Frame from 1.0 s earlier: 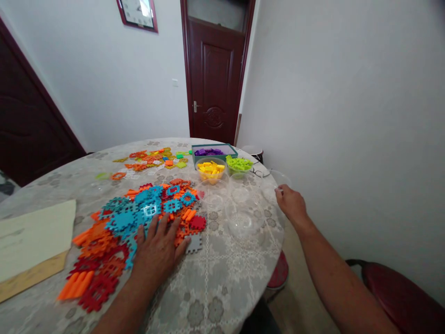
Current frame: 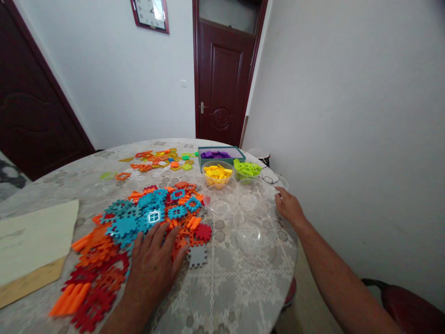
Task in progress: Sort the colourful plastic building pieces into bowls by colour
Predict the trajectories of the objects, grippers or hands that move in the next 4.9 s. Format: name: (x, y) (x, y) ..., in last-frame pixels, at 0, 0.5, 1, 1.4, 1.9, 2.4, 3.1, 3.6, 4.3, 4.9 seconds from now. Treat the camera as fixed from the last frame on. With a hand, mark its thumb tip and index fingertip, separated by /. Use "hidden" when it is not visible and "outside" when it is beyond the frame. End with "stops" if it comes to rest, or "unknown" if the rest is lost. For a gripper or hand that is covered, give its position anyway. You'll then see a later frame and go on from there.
clear plastic bowl: (218, 175) (218, 175) (217, 175) (217, 176) (214, 169) (119, 225) (138, 215) (167, 193) (208, 151) (218, 173)
bunch of yellow building pieces: (218, 173) (218, 173) (217, 173) (217, 174) (213, 165) (118, 222) (133, 223) (156, 225) (160, 212) (158, 208)
left hand: (182, 246)/(179, 231) (182, 245)/(179, 232) (179, 245)/(177, 233) (178, 245)/(176, 233) (176, 244)/(174, 232) (19, 269)/(81, 220) (78, 252)/(85, 227) (142, 239)/(129, 223) (164, 236)/(158, 217) (155, 222)/(142, 209)
right hand: (277, 195)/(276, 188) (244, 177)/(241, 174) (230, 180)/(228, 179) (227, 181)/(229, 180) (224, 171)/(228, 172) (152, 224)/(150, 225) (165, 223)/(158, 229) (183, 211)/(177, 214) (217, 170)/(218, 166) (224, 180)/(228, 180)

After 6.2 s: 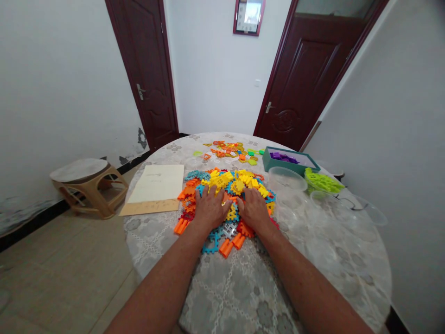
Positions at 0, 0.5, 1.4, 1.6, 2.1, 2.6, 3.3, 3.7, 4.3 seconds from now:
bunch of yellow building pieces: (231, 183) (233, 182) (235, 192) stops
pile of mixed-colour building pieces: (227, 208) (226, 207) (231, 205) (233, 205) (239, 208) stops
left hand: (231, 201)/(225, 192) (229, 205)/(227, 197) (239, 243)/(241, 218) (241, 241)/(242, 216) (223, 233)/(214, 209) (223, 237)/(214, 214) (223, 239)/(215, 214) (224, 239)/(216, 214) (221, 235)/(215, 212)
right hand: (238, 199)/(241, 192) (235, 209)/(237, 198) (249, 242)/(250, 221) (252, 239)/(254, 220) stops

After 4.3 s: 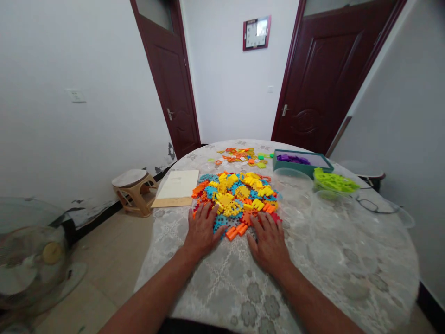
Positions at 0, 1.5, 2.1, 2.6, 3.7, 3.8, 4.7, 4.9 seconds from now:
left hand: (222, 226)/(218, 207) (247, 202)/(243, 190) (211, 191)/(204, 186) (212, 193)/(210, 185) (237, 212)/(235, 199) (238, 210)/(237, 198) (231, 202)/(233, 197) (231, 202)/(232, 198)
right hand: (251, 234)/(251, 217) (251, 235)/(249, 218) (251, 237)/(249, 220) (251, 238)/(248, 220) (253, 233)/(248, 220) (258, 234)/(251, 220) (349, 191)/(344, 189) (344, 191)/(344, 190)

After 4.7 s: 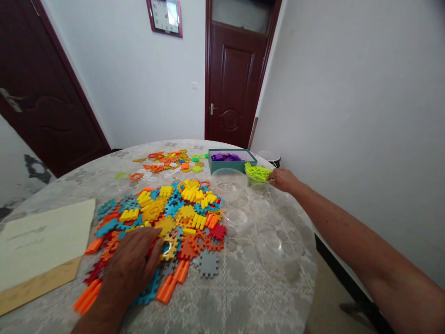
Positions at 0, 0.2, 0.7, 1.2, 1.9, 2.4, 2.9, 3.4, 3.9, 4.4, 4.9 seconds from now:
clear plastic bowl: (258, 176) (258, 176) (258, 173) (262, 162) (145, 226) (153, 216) (166, 204) (180, 187) (256, 148) (261, 170) (258, 173)
bunch of lime green building pieces: (258, 173) (258, 173) (257, 171) (262, 159) (137, 229) (141, 225) (156, 224) (152, 223) stops
left hand: (161, 242)/(163, 232) (160, 243)/(162, 234) (161, 243)/(163, 236) (160, 242)/(163, 233) (89, 244)/(112, 219) (107, 238)/(107, 216) (145, 238)/(126, 217) (151, 238)/(144, 219) (144, 237)/(145, 225) (146, 237)/(145, 225) (148, 238)/(143, 223)
right hand: (272, 182)/(269, 180) (269, 182)/(268, 181) (268, 178)/(270, 179) (277, 170)/(276, 170) (169, 237)/(175, 239) (170, 230)/(178, 227) (185, 218)/(187, 216) (194, 210)/(199, 209) (270, 165)/(271, 164) (266, 176)/(267, 176) (274, 180)/(267, 181)

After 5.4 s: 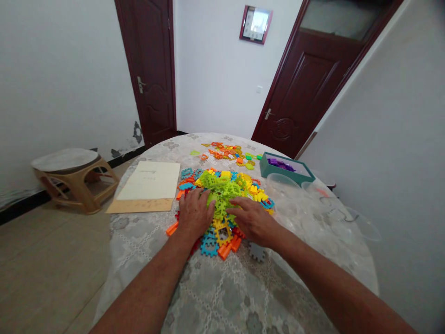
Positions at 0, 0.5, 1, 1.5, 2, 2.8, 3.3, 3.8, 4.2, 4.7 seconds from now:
teal cardboard box: (286, 170) (286, 170) (286, 170) (286, 170) (286, 170) (286, 170) (286, 170) (284, 168) (292, 153) (255, 163)
bunch of purple building pieces: (281, 165) (281, 165) (281, 165) (281, 165) (281, 165) (281, 165) (281, 165) (278, 163) (285, 150) (251, 148)
right hand: (237, 218)/(226, 212) (225, 192)/(225, 188) (233, 194)/(234, 193) (236, 205)/(236, 204) (288, 194)/(283, 192) (307, 195)/(294, 192) (302, 174)/(297, 172) (291, 176)/(293, 174) (297, 161)/(299, 160) (269, 170)/(275, 165)

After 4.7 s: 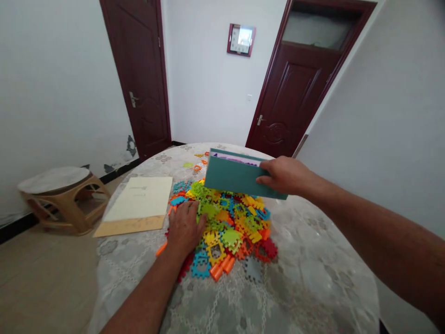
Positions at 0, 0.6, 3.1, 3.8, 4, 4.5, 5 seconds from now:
teal cardboard box: (245, 174) (207, 203) hidden (285, 161) (284, 173) (275, 175) (275, 175)
bunch of purple building pieces: (240, 160) hidden (228, 215) (221, 212) stops
left hand: (204, 214)/(200, 203) (187, 214)/(187, 209) (220, 230)/(221, 210) (217, 229)/(220, 213) stops
right hand: (258, 181)/(264, 176) (216, 204)/(230, 203) unknown

